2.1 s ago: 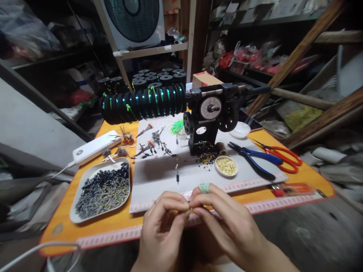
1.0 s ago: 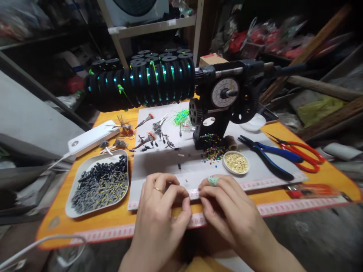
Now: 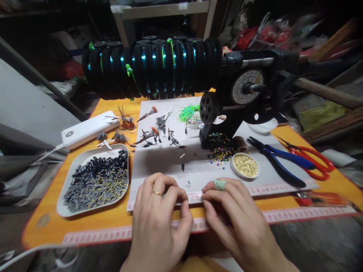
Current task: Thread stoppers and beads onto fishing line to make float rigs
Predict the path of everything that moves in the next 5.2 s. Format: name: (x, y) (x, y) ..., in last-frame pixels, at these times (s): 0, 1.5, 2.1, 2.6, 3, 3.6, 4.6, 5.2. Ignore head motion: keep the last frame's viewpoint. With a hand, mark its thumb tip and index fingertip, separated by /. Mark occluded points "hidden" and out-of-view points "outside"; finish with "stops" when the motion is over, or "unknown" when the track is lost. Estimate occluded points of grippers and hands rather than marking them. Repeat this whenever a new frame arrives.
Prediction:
fishing line rig with black stopper: (183, 166) (195, 166) (194, 165) (198, 179) (197, 195) (227, 189) (212, 197) (206, 201)
left hand: (178, 201)/(185, 204) (178, 200)/(184, 202) (178, 200)/(183, 203) (189, 246)/(204, 258) (230, 239)/(231, 219) (220, 231)/(238, 225) (244, 252)/(223, 240) (238, 254)/(224, 245)
right hand: (209, 200)/(204, 202) (223, 201)/(219, 201) (220, 199)/(217, 199) (232, 229)/(225, 233) (235, 266)/(224, 265) outside/(219, 265) (300, 199)/(277, 188) (308, 162)/(294, 150)

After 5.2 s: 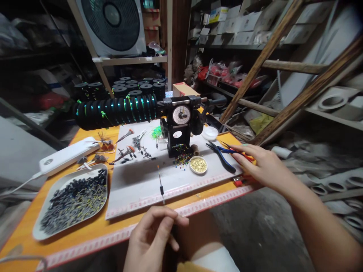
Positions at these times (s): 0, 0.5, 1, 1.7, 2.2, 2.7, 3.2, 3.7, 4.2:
red-handled scissors: (238, 153) (240, 153) (229, 181) (198, 269) (197, 265) (249, 168) (239, 162) stops
fishing line rig with black stopper: (162, 190) (152, 188) (158, 187) (160, 188) (160, 188) (160, 187) (166, 185) (167, 185) (172, 188)
left hand: (176, 214)/(175, 218) (167, 210)/(167, 215) (164, 210)/(170, 217) (160, 218)/(167, 228) (161, 217)/(168, 228) (163, 218)/(170, 230) (175, 224)/(181, 231) (172, 213)/(176, 225) (166, 213)/(174, 210)

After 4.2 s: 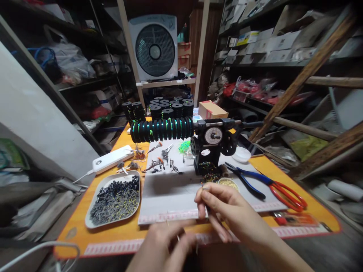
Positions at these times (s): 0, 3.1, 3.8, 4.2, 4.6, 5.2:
fishing line rig with black stopper: (205, 208) (181, 211) (195, 206) (194, 206) (193, 206) (190, 206)
left hand: (198, 234)/(205, 233) (122, 230)/(123, 236) (168, 244)/(158, 244) (169, 247)/(154, 249) (169, 247)/(154, 250) (168, 250)/(153, 253)
right hand: (198, 190)/(197, 203) (171, 255)/(162, 267) (182, 251)/(177, 263) (181, 252)/(176, 262) (182, 253)/(177, 265) (181, 254)/(174, 262)

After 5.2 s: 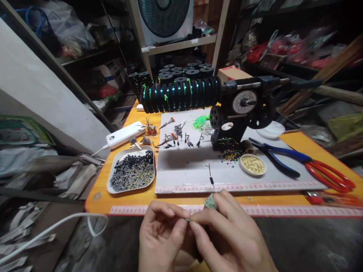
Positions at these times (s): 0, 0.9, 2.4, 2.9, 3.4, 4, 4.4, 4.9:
fishing line rig with black stopper: (212, 180) (209, 176) hidden hidden (211, 170) (209, 170) (189, 169) (190, 170)
small brass swivel: hidden hidden hidden (255, 158) (217, 214) (211, 220) stops
left hand: (190, 219)/(172, 219) (188, 229)/(189, 240) unknown
right hand: (201, 223)/(195, 229) (200, 222)/(194, 233) (252, 166)/(242, 164) (261, 159)/(258, 163) (216, 216)/(215, 214) (213, 226)/(219, 225) (216, 228)/(220, 226) (218, 226)/(219, 227)

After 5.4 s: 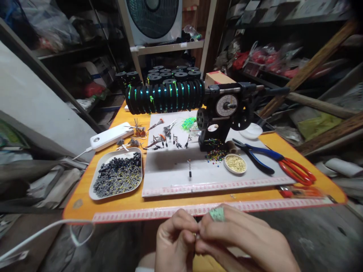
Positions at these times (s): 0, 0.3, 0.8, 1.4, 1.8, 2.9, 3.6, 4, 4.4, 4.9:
fishing line rig with black stopper: (190, 174) (187, 174) (181, 174) (196, 188) (198, 186) (188, 183) (201, 183) (208, 190) (205, 192) (199, 188)
small brass swivel: (196, 235) (198, 232) (200, 227) (203, 220) (204, 219) hidden (209, 222) (211, 218) (212, 215) (215, 211)
left hand: (192, 236)/(194, 236) (193, 232)/(195, 233) (202, 235)/(208, 237) (195, 225)/(201, 223) (203, 223)/(189, 218) (200, 234)/(210, 222) (192, 216)/(181, 206) (201, 217)/(195, 206) (220, 222)/(239, 213) (201, 212)/(214, 213)
right hand: (206, 243)/(199, 243) (205, 236)/(189, 231) (214, 230)/(208, 240) (206, 218)/(212, 222) (207, 213)/(217, 216) (205, 216)/(207, 226) (213, 229)/(210, 224) unknown

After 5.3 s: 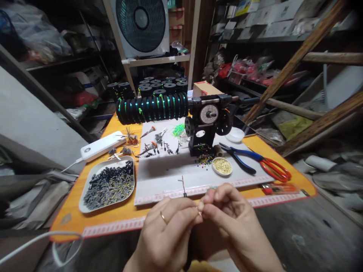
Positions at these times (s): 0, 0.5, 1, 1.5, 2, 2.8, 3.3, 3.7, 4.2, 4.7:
fishing line rig with black stopper: (185, 194) (181, 195) (178, 193) (182, 186) (182, 190) (184, 193) (178, 189) (181, 191) (181, 193) (176, 194)
left hand: (189, 216)/(203, 220) (187, 216)/(198, 221) (184, 214)/(194, 220) (188, 202)/(195, 208) (191, 208)/(202, 209) (188, 203)/(191, 210) (183, 209)/(195, 205) (180, 204)/(184, 209) (184, 201)/(182, 206) (178, 213)/(183, 216)
right hand: (204, 209)/(218, 210) (209, 212)/(208, 211) (217, 217)/(216, 219) (227, 210)/(230, 215) (218, 217)/(214, 227) (202, 202)/(194, 206) (201, 202)/(196, 212) (197, 202)/(188, 206) (194, 205)/(184, 202) (199, 205)/(196, 211)

